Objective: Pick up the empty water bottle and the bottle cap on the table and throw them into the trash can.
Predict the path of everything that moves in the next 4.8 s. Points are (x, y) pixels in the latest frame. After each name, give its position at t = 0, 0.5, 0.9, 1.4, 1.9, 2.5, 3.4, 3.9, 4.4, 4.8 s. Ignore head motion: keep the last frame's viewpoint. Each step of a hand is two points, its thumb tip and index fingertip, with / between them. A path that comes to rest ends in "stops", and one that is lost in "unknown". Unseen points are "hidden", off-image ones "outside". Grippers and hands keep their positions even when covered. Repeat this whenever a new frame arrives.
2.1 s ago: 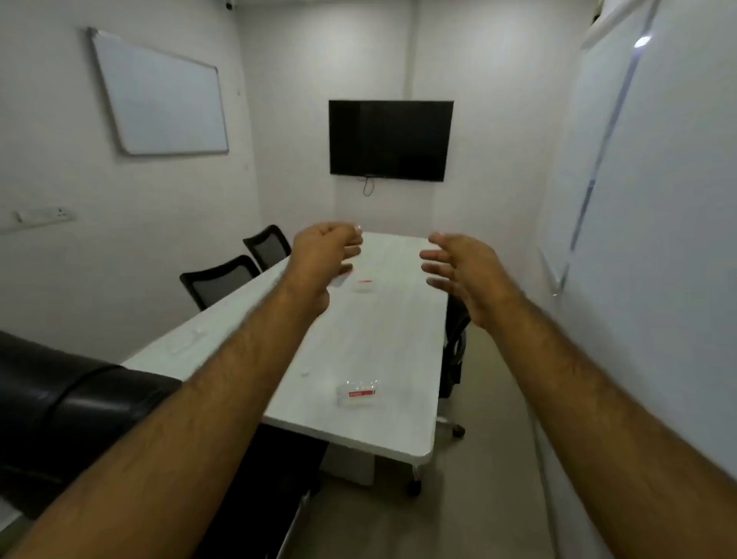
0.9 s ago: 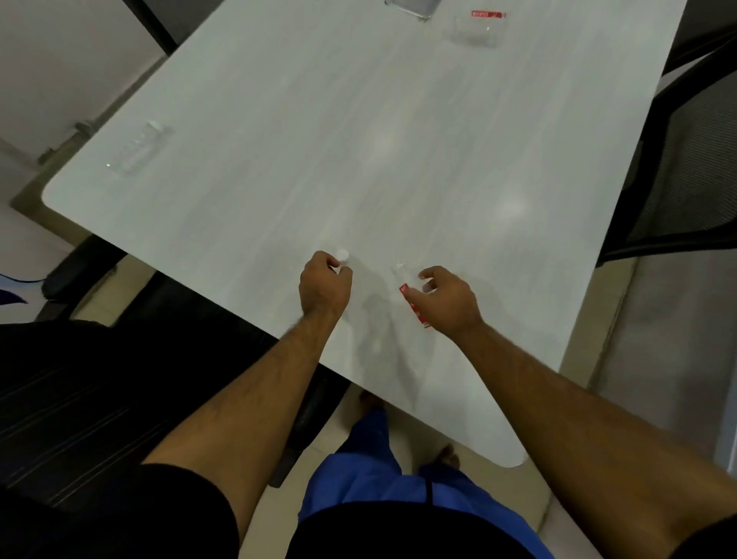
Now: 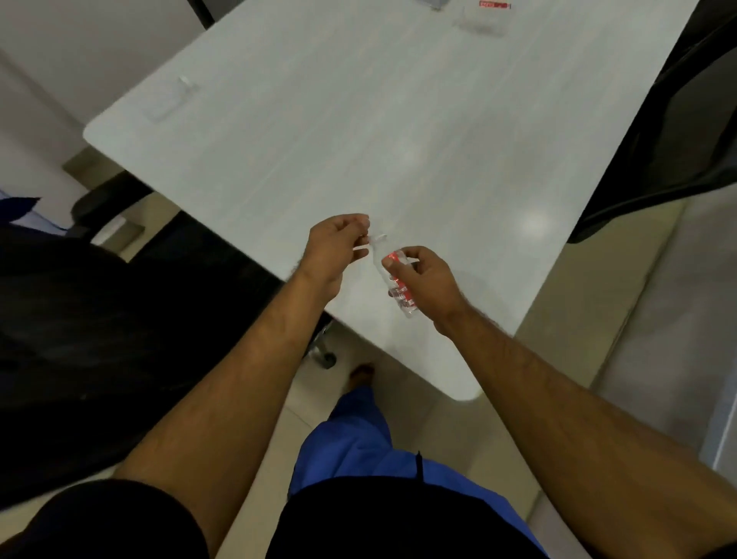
clear plastic bottle with red label: (395, 277) (321, 467) outside outside outside outside (15, 101) (114, 122) outside outside
white bottle cap: (366, 239) (281, 449) outside outside outside outside (19, 70) (130, 101) outside outside
capped clear plastic bottle: (170, 99) (170, 99) (170, 99) (170, 99) (170, 99) (170, 99) (170, 99) (172, 93) outside outside
left hand: (364, 233)/(370, 228) (267, 490)/(276, 477) outside outside outside outside (46, 65)/(67, 63) (144, 91)/(162, 85) outside outside
right hand: (386, 263)/(395, 261) outside/(314, 513) outside outside outside outside (9, 74)/(36, 93) (80, 86)/(99, 97) outside outside

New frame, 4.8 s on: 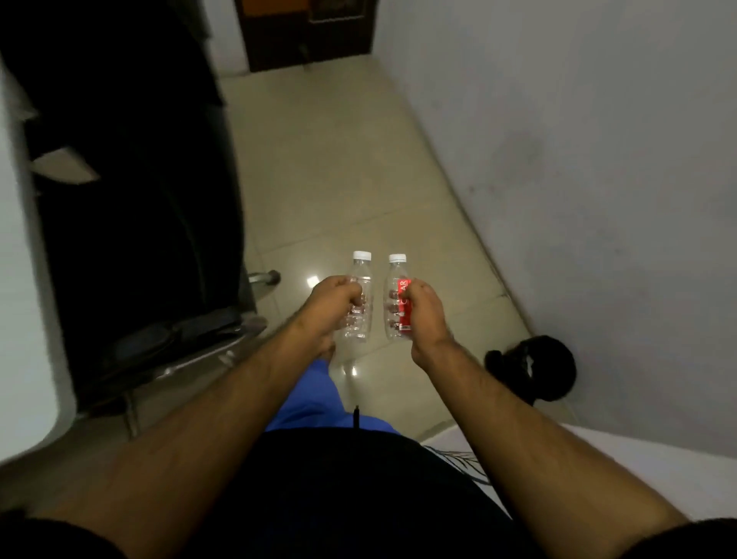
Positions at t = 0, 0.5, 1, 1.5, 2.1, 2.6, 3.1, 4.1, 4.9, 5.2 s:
clear plastic bottle with red label: (398, 300) (568, 266) (633, 341) (583, 366) (548, 367) hidden hidden hidden hidden hidden
white bottle cap: (397, 258) (593, 240) (663, 342) (600, 376) hidden hidden hidden hidden hidden hidden
capped clear plastic bottle: (358, 296) (537, 235) (633, 314) (582, 350) (551, 368) hidden hidden hidden hidden hidden
left hand: (361, 298)/(369, 288) (555, 238)/(547, 235) (644, 318)/(644, 311) (592, 352)/(586, 350) (554, 369)/(556, 364) (603, 367)/(603, 375) (571, 439)/(571, 458) outside outside outside
right hand: (404, 287)/(400, 284) (573, 261)/(575, 257) (644, 339)/(637, 349) (590, 368)/(585, 372) (555, 374)/(551, 377) (598, 378)/(600, 380) (534, 435)/(539, 437) outside outside outside

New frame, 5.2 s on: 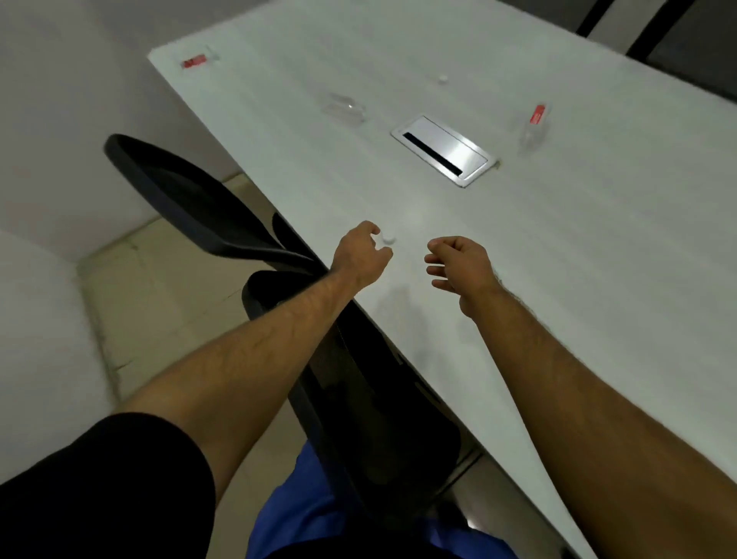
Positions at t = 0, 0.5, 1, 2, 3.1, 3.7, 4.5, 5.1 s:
clear plastic bottle with red label: (343, 108) (343, 108) (343, 108) (314, 118) (29, 66) (32, 20) (177, 45) (171, 71)
white bottle cap: (388, 239) (347, 183) (309, 131) (300, 82) (40, 36) outside (192, 26) (189, 55)
capped clear bottle with red label: (198, 60) (198, 60) (198, 60) (198, 60) (198, 60) (198, 60) (200, 54) (209, 78)
left hand: (388, 247)/(377, 232) (379, 235)/(383, 232) (307, 127)/(312, 126) (298, 81)/(304, 81) (27, 30)/(40, 29) outside (183, 31)/(190, 30) (178, 46)/(200, 51)
right hand: (430, 242)/(428, 246) (396, 227)/(395, 230) (326, 143)/(338, 154) (310, 95)/(327, 104) outside/(34, 38) (23, 1)/(33, 23) (173, 30)/(181, 48) (163, 55)/(178, 72)

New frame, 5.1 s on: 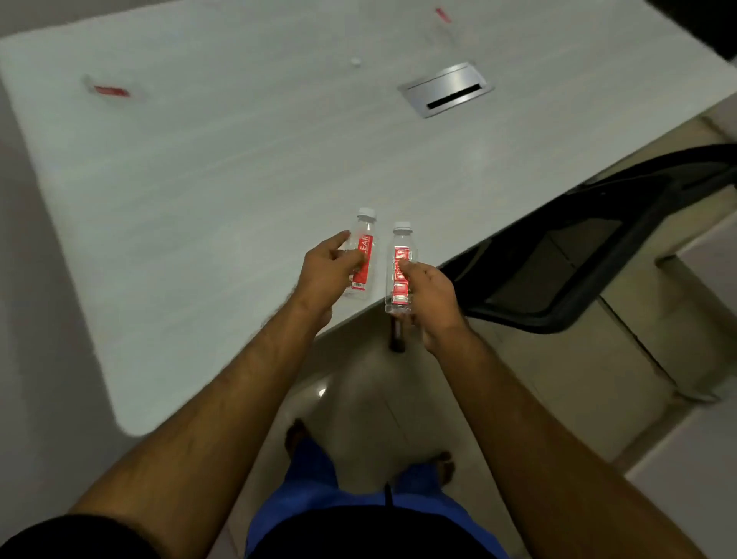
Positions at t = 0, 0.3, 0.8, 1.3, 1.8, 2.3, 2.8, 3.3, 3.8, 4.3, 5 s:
clear plastic bottle with red label: (401, 271) (629, 250) outside outside outside outside outside outside outside outside hidden
white bottle cap: (403, 227) (664, 199) outside outside outside outside outside outside outside outside hidden
capped clear bottle with red label: (359, 254) (565, 226) outside outside outside outside outside outside outside outside hidden
left hand: (362, 250)/(352, 234) (606, 228)/(614, 224) outside outside outside outside outside outside outside outside outside
right hand: (400, 261)/(399, 263) (661, 246)/(637, 244) outside outside outside outside outside outside outside outside outside

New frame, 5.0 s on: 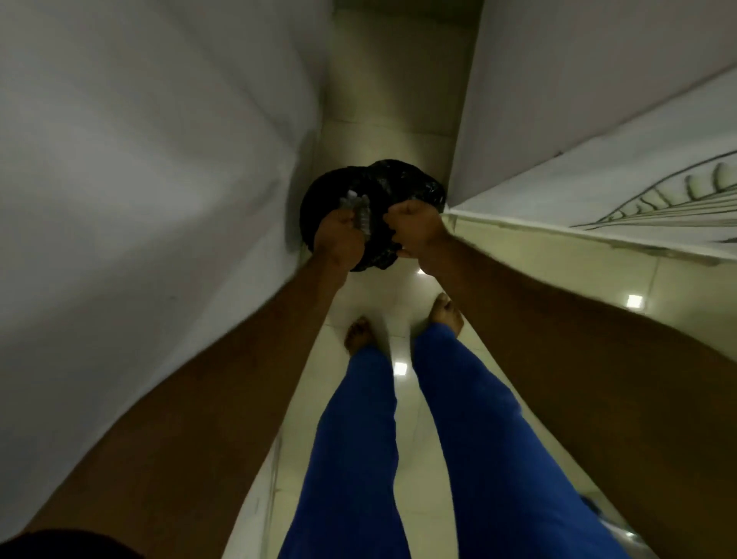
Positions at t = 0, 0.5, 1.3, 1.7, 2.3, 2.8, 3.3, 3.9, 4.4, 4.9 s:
left hand: (353, 224)/(354, 214) outside unknown
right hand: (389, 217)/(383, 220) outside unknown

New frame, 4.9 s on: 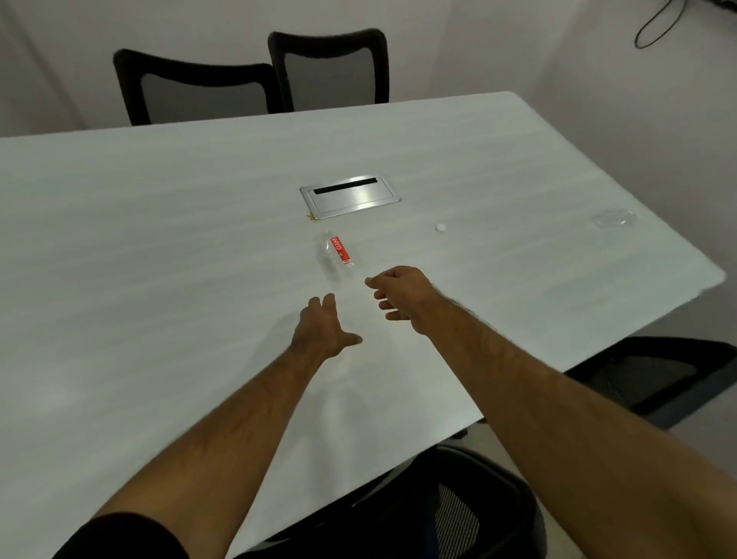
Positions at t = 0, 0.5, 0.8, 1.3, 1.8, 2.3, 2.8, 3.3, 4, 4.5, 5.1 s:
clear plastic bottle with red label: (336, 255) (336, 255) (338, 250) (452, 254) (500, 246) (501, 256) (588, 264) (675, 261) (717, 268) (711, 240) (650, 236)
white bottle cap: (440, 227) (440, 227) (440, 227) (440, 227) (462, 224) (489, 220) (560, 226) (664, 235) (688, 218) (702, 209) (649, 212)
left hand: (366, 339)/(328, 297) (377, 360)/(335, 308) (377, 359)/(334, 306) (431, 287)/(412, 276) (451, 232)/(443, 222) (492, 220)/(490, 218) (589, 227)/(585, 226) (669, 228)/(666, 225) (707, 231)/(707, 233) (702, 209)/(708, 210) (629, 224)/(612, 211)
right hand: (369, 278)/(376, 284) (338, 259)/(361, 248) (340, 266)/(351, 259) (447, 274)/(454, 261) (503, 238)/(500, 245) (503, 252)/(504, 252) (594, 263)/(596, 256) (684, 258)/(686, 252) (735, 240)/(705, 262) (721, 219)/(704, 233) (662, 225)/(649, 232)

